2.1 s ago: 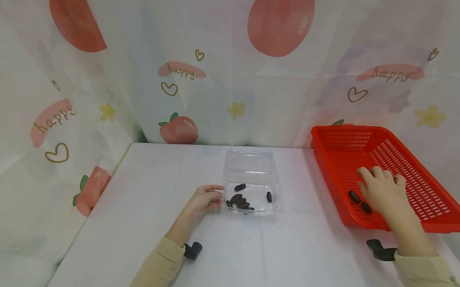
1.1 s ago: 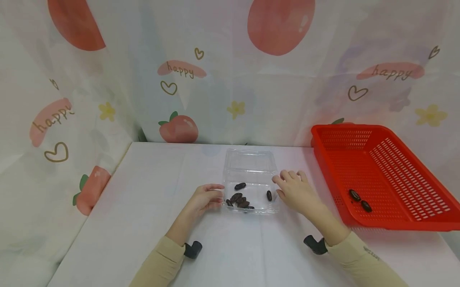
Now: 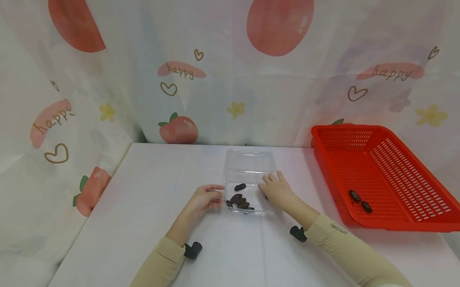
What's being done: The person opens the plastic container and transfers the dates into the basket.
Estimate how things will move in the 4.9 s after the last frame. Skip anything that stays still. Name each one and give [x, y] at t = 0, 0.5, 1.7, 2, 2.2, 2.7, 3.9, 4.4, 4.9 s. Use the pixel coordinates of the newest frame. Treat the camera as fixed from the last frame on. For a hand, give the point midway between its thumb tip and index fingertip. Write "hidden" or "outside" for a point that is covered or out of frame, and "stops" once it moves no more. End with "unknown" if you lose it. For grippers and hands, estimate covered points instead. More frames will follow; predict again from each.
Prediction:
dark brown date: [267, 197] hidden [260, 187] [265, 181] [275, 175] [316, 169] [381, 188] [380, 192] [367, 194]
right hand: [273, 191] [276, 189] [270, 185] [276, 180] [287, 176] [328, 173] [390, 191] stops

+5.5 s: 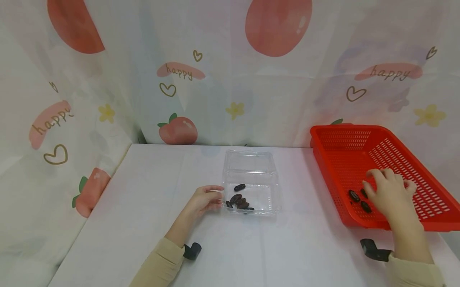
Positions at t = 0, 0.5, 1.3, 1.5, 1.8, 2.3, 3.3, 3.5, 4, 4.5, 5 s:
right hand: [372, 181] [328, 178] [263, 184] [255, 186] [250, 188] [252, 190] [252, 191] [252, 191] [250, 191] [253, 189] [261, 185]

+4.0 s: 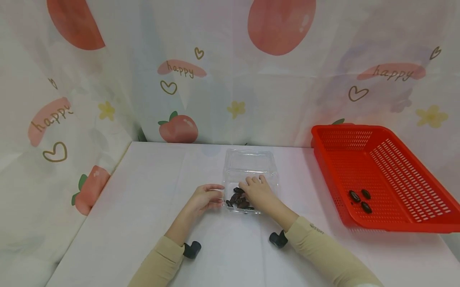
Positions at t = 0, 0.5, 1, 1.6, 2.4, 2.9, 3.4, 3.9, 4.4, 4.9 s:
dark brown date: [239, 191] [240, 188] [246, 182] [281, 173] [345, 168] [353, 173] [345, 179] [346, 190] stops
right hand: [251, 190] [253, 188] [261, 184] [297, 179] [356, 176] [364, 179] [356, 180] [354, 181] [353, 173] [317, 175]

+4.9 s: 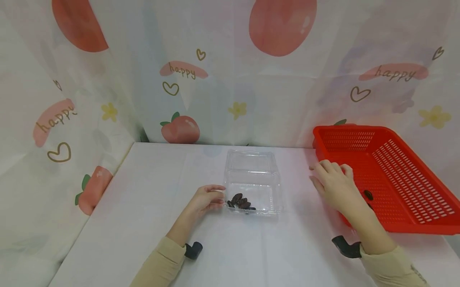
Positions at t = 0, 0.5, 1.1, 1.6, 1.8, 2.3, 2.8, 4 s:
long brown date: [236, 198] [236, 198] [236, 198] [237, 199] [236, 199] [237, 197] [239, 190] [323, 172]
right hand: [318, 176] [269, 187] [247, 194] [248, 195] [248, 195] [248, 196] [251, 190] [335, 177]

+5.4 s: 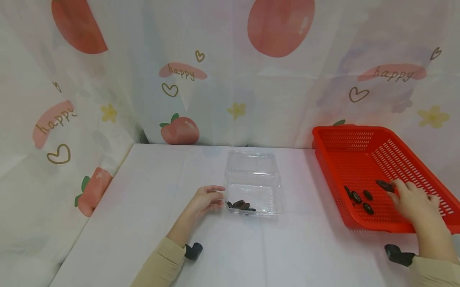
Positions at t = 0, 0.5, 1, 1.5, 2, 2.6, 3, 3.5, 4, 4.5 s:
long brown date: [385, 186] [388, 196] [392, 207] stops

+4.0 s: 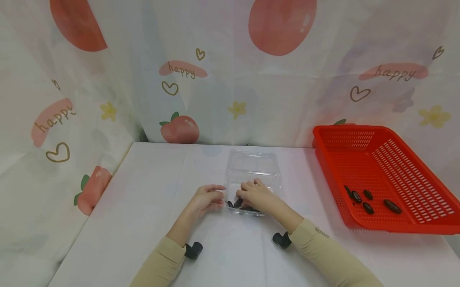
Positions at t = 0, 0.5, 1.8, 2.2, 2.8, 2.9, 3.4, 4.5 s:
dark brown date: [239, 203] [237, 201] [290, 171] [322, 172] [354, 179] [356, 180] [356, 182] [358, 196]
right hand: [248, 201] [249, 199] [303, 175] [334, 177] [364, 183] stops

